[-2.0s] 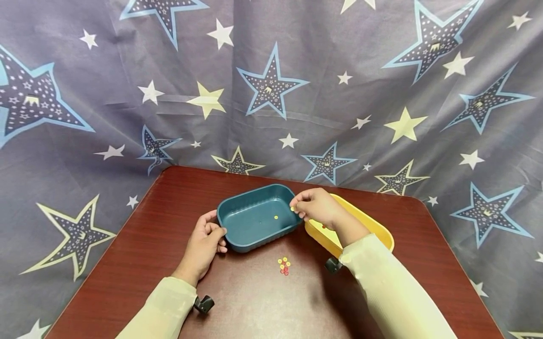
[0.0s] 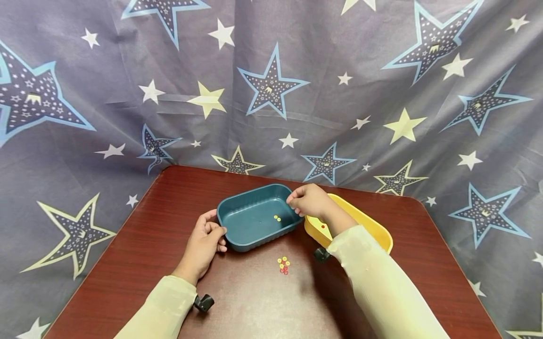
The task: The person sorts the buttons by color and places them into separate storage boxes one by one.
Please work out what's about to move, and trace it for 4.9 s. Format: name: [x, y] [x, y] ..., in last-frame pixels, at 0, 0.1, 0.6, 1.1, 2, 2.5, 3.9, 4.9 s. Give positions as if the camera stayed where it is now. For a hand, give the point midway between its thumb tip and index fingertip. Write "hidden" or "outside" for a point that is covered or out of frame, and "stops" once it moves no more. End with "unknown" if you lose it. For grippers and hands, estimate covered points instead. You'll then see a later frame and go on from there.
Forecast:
right hand: [283, 202] [284, 202] [288, 210] [290, 232] [284, 268] [280, 271] [284, 273] [285, 274]

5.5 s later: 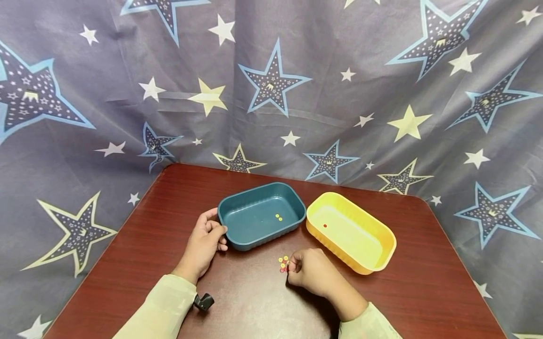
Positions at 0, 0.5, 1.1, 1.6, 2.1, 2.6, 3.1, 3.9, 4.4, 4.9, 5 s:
red button: [288, 272] [288, 269] [294, 263] [304, 255] [314, 240] [320, 231] [324, 225] [329, 222] [331, 224] stops
right hand: [288, 274] [286, 270] [290, 263] [300, 251] [309, 238] [315, 230] [320, 225] [324, 222] [327, 224] stops

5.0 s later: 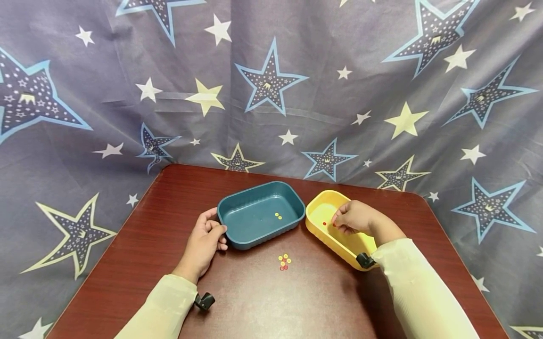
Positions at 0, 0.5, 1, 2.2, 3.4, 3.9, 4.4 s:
right hand: [328, 224] [328, 225] [328, 221] [311, 239] [285, 263] stops

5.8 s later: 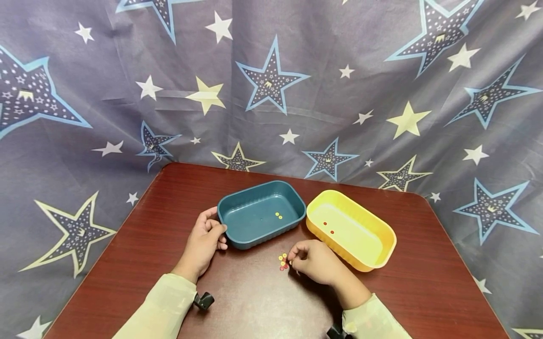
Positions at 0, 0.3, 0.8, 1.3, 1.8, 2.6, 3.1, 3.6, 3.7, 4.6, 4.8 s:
yellow button: [290, 263] [290, 261] [293, 258] [294, 255] [295, 249] [297, 228] [292, 216] [289, 209] [289, 209] [287, 224] [287, 224]
right hand: [286, 261] [286, 260] [288, 257] [289, 254] [291, 247] [292, 226] [287, 213] [284, 207] [283, 206] [287, 214] [289, 219]

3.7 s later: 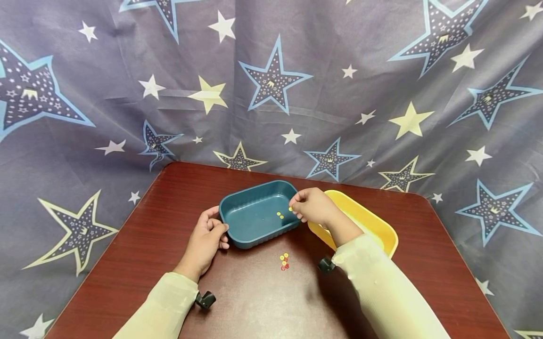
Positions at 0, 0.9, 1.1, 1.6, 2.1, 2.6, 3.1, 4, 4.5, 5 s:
yellow button: [291, 209] [289, 224] stops
right hand: [285, 206] [288, 214] [291, 219] [290, 238] [287, 255] [285, 265] stops

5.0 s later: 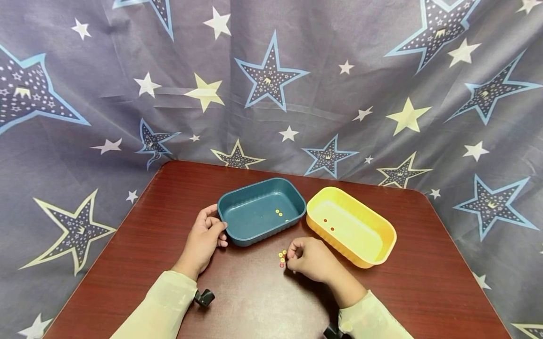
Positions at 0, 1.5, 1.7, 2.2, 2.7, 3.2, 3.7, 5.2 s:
red button: [287, 261] [291, 256] [293, 252] [301, 244] [308, 235] [316, 227] [324, 221] [327, 223]
right hand: [285, 262] [287, 255] [289, 251] [297, 242] [302, 234] [310, 226] [317, 220] [330, 213]

